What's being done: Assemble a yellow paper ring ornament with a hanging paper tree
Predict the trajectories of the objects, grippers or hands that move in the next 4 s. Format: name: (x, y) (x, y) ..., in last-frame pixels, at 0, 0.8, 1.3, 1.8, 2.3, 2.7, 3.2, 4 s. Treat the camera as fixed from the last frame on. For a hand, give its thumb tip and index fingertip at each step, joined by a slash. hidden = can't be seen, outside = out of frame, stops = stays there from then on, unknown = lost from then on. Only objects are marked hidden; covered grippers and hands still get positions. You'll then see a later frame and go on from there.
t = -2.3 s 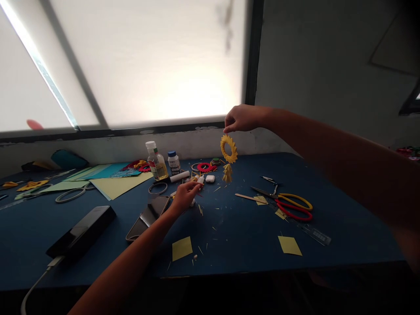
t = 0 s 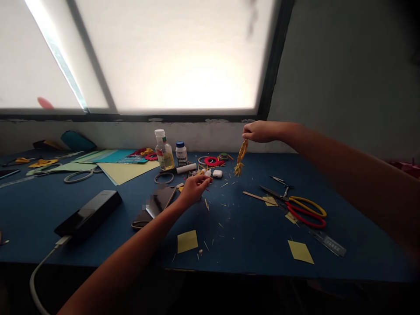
yellow paper ring ornament with hanging tree: (242, 153) (233, 147) (227, 144) (236, 140) (241, 140) (233, 140) (243, 134) (261, 127)
red paper ring ornament with hanging tree: (213, 161) (213, 161) (213, 161) (213, 161) (213, 154) (213, 148) (216, 139) (227, 126)
left hand: (212, 180)/(213, 181) (204, 174)/(206, 176) (200, 173)/(202, 176) unknown
right hand: (243, 137)/(245, 140) (234, 135)/(235, 136) (228, 132)/(229, 133) (237, 127)/(239, 129) (241, 126)/(243, 128) (234, 126)/(235, 128) (245, 117)/(245, 120) (263, 108)/(267, 108)

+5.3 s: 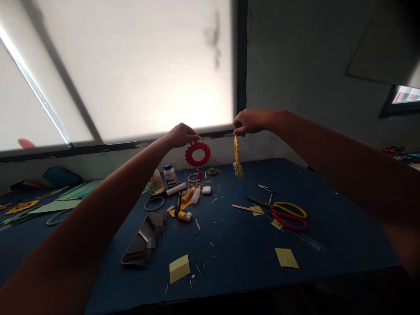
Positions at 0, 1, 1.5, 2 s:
right hand: (234, 136)/(237, 135) (228, 131)/(230, 136) (228, 138)/(231, 143) (228, 135)/(228, 142)

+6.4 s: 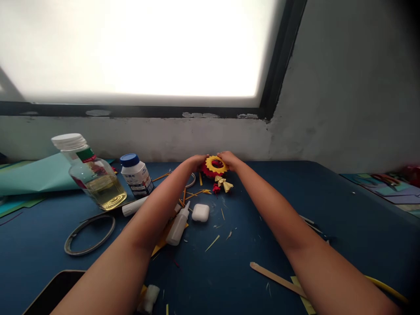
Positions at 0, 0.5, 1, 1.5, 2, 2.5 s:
red paper ring ornament with hanging tree: (211, 171) (212, 175) (212, 174) (218, 184) stops
wooden craft stick: (279, 279) (279, 279) (279, 279) (279, 279) (272, 272) (272, 276)
left hand: (212, 158)/(211, 160) (215, 160)/(212, 162) (209, 161)/(207, 163) (217, 145)/(211, 156) unknown

